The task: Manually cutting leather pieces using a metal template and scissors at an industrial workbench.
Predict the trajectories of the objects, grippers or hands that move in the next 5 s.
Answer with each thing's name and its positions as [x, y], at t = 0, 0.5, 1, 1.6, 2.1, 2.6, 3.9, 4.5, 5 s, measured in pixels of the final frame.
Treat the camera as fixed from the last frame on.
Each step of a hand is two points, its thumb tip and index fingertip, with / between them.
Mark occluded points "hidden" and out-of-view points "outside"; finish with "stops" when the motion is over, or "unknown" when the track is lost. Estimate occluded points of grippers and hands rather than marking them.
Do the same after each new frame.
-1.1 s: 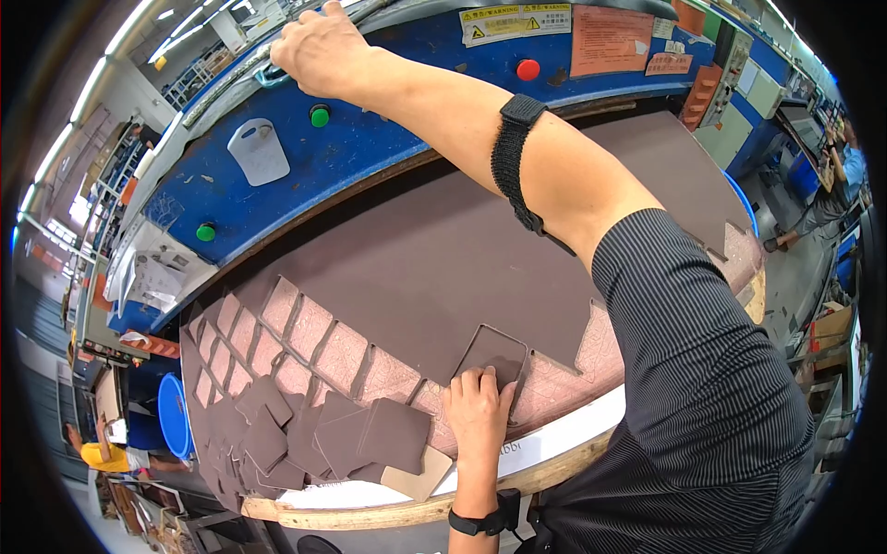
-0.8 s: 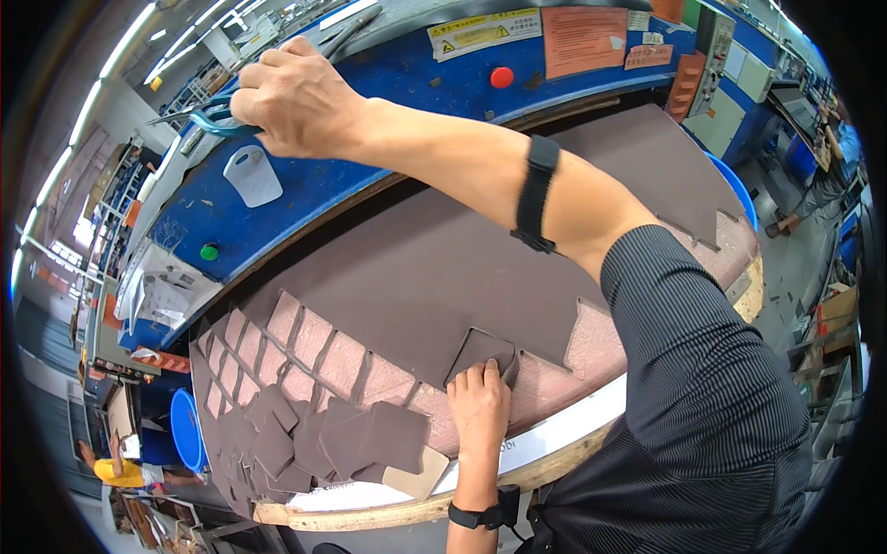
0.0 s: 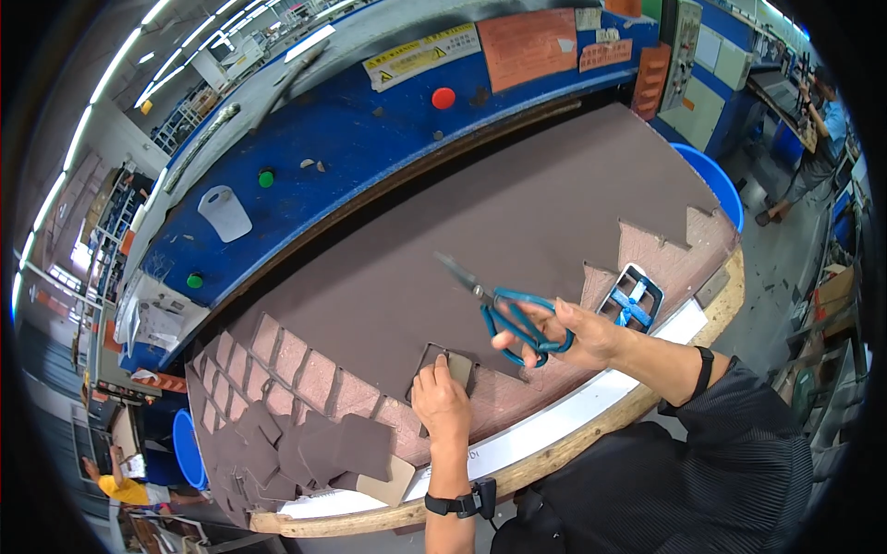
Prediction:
teal-handled scissors: [503, 309] [516, 339] [499, 357] [479, 359] [479, 364] [483, 366] [473, 356] [472, 363] [469, 368]
right hand: [554, 300]/[504, 304] [522, 352]/[509, 352] [486, 363]/[505, 380] [455, 360]/[480, 377] [454, 368]/[476, 368] [458, 370]/[481, 368] [447, 361]/[484, 369] [448, 369]/[482, 363] [450, 372]/[483, 366]

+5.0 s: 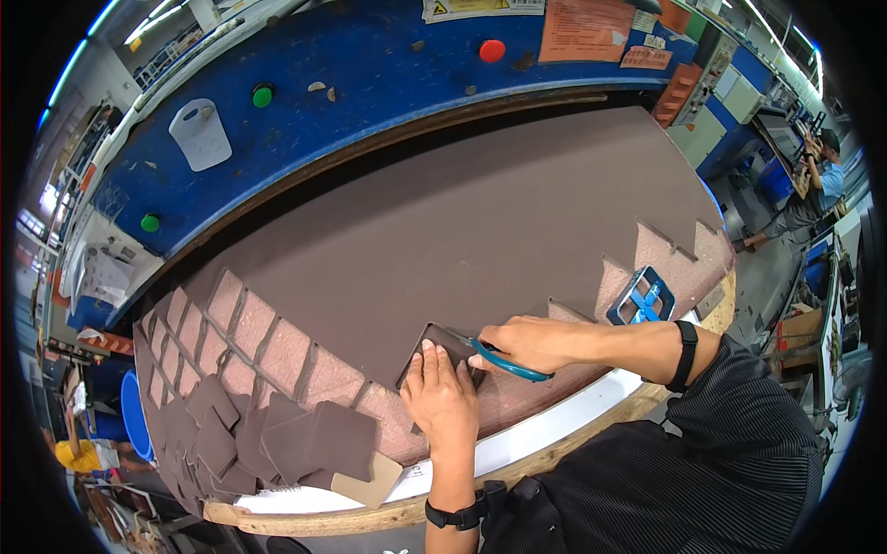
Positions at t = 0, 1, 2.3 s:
teal-handled scissors: [492, 359] [505, 328] [489, 338]
left hand: [458, 368]/[437, 350] [457, 361]/[449, 336] [439, 367]/[441, 359]
right hand: [472, 363]/[505, 357] [486, 335]/[510, 350] [464, 348]/[505, 351]

